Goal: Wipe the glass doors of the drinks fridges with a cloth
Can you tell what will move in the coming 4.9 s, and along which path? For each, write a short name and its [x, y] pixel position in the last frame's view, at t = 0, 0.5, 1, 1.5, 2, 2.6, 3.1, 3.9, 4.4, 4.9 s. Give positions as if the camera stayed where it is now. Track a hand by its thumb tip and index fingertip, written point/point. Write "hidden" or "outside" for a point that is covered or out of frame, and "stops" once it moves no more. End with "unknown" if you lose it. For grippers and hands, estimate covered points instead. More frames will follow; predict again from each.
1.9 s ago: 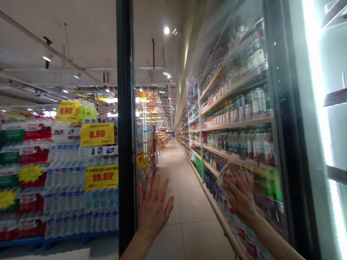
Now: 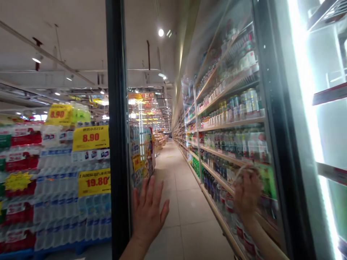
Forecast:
crumpled beige cloth: [247, 177] [221, 189] [207, 195] [202, 191] [217, 186] [204, 200] [231, 183] [257, 178] [245, 178] [221, 178]
left hand: [166, 198]/[162, 182] [167, 198]/[162, 182] [164, 200]/[162, 184] [166, 205]/[162, 189] stops
right hand: [238, 185]/[243, 172] [217, 199]/[213, 186] [205, 207]/[198, 195] [198, 205]/[192, 192] [205, 200]/[202, 187] [204, 211]/[197, 200] [221, 197]/[219, 183] [249, 188]/[250, 176] [236, 189]/[237, 175] [221, 184]/[217, 171]

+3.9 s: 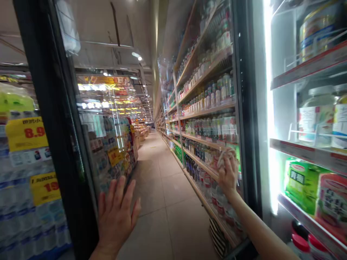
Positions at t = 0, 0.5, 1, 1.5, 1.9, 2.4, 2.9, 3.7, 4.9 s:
crumpled beige cloth: [227, 158] [217, 159] [197, 162] [212, 143] [219, 135] [183, 137] [234, 130] [196, 131] [165, 211]
left hand: [140, 198]/[134, 184] [140, 198]/[134, 184] [140, 199]/[133, 185] [140, 200]/[133, 185] [138, 185]/[135, 169] [140, 174]/[134, 159] [141, 175]/[134, 159] [139, 174]/[135, 159] [135, 250]/[138, 226]
right hand: [220, 168]/[221, 157] [209, 170]/[210, 157] [196, 168]/[193, 156] [201, 156]/[203, 143] [211, 146]/[215, 133] [178, 149]/[175, 135] [225, 133]/[229, 123] [187, 146]/[187, 132] [164, 224]/[156, 210]

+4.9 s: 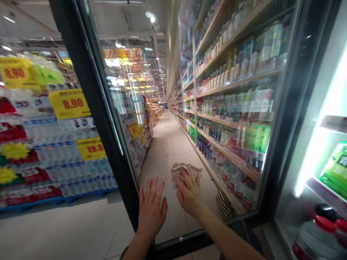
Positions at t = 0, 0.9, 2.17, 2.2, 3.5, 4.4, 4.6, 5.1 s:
crumpled beige cloth: [185, 175] [195, 162] [233, 148] [240, 145] [221, 142] [263, 120] [236, 120] [179, 161]
left hand: [161, 197]/[164, 182] [160, 199]/[162, 185] [173, 167]/[173, 152] [173, 167]/[173, 152] [173, 171]/[173, 156] [167, 171]/[170, 160] [164, 154]/[162, 140] [154, 165]/[157, 150]
right hand: [184, 184]/[178, 173] [195, 172]/[188, 161] [231, 156]/[232, 144] [233, 155]/[235, 143] [214, 153]/[211, 142] [250, 130]/[258, 117] [233, 130]/[233, 117] [179, 174]/[167, 168]

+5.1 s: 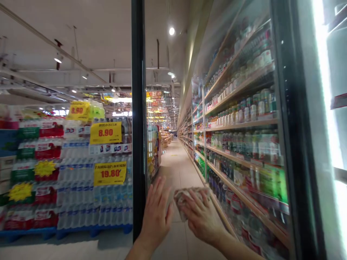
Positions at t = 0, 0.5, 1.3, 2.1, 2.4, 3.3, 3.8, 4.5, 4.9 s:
crumpled beige cloth: [190, 200] [164, 193] [179, 169] [245, 155] [252, 161] [235, 153] [207, 167] [209, 155] [205, 155]
left hand: [167, 201]/[172, 186] [140, 201]/[138, 186] [160, 177]/[159, 162] [176, 166]/[174, 150] stops
right hand: [190, 216]/[178, 206] [163, 207]/[152, 195] [182, 177]/[172, 168] [243, 165]/[241, 153] [247, 169]/[246, 155] [231, 162]/[228, 150] [209, 173]/[202, 164] [207, 164]/[203, 153] [205, 164]/[200, 152]

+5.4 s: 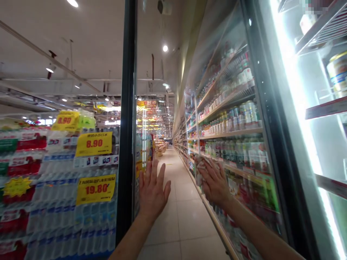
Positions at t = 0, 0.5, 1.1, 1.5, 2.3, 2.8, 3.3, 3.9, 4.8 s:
crumpled beige cloth: [208, 170] [247, 154] [227, 150] [188, 171] [170, 186] [167, 142] [210, 138] [220, 152] [228, 141]
left hand: [166, 180]/[165, 164] [165, 180]/[164, 164] [165, 180]/[164, 164] [165, 181]/[164, 165] [150, 184]/[145, 165] [147, 164]/[141, 146] [164, 160]/[163, 145] stops
right hand: [206, 177]/[199, 165] [241, 161]/[244, 149] [223, 161]/[221, 149] [191, 178]/[182, 168] [168, 197]/[158, 185] [162, 161]/[155, 150] [204, 150]/[200, 138] [220, 158]/[215, 146] [225, 148]/[221, 137]

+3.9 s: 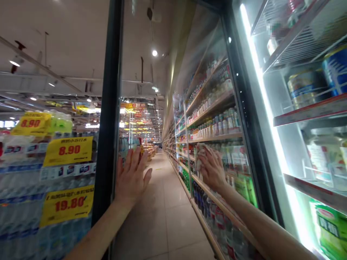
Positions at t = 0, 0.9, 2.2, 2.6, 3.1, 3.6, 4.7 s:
crumpled beige cloth: [205, 157] [213, 146] [177, 190] [172, 210] [176, 212] [209, 197] [193, 203]
left hand: [150, 168]/[148, 151] [149, 168]/[149, 152] [149, 177]/[146, 159] [147, 187]/[145, 170] [145, 201]/[144, 183] [144, 208]/[144, 191] [143, 215]/[144, 198]
right hand: [206, 163]/[201, 152] [211, 153]/[207, 142] [181, 197]/[175, 184] [175, 219]/[166, 205] [177, 227]/[168, 214] [204, 210]/[201, 194] [196, 211]/[189, 197]

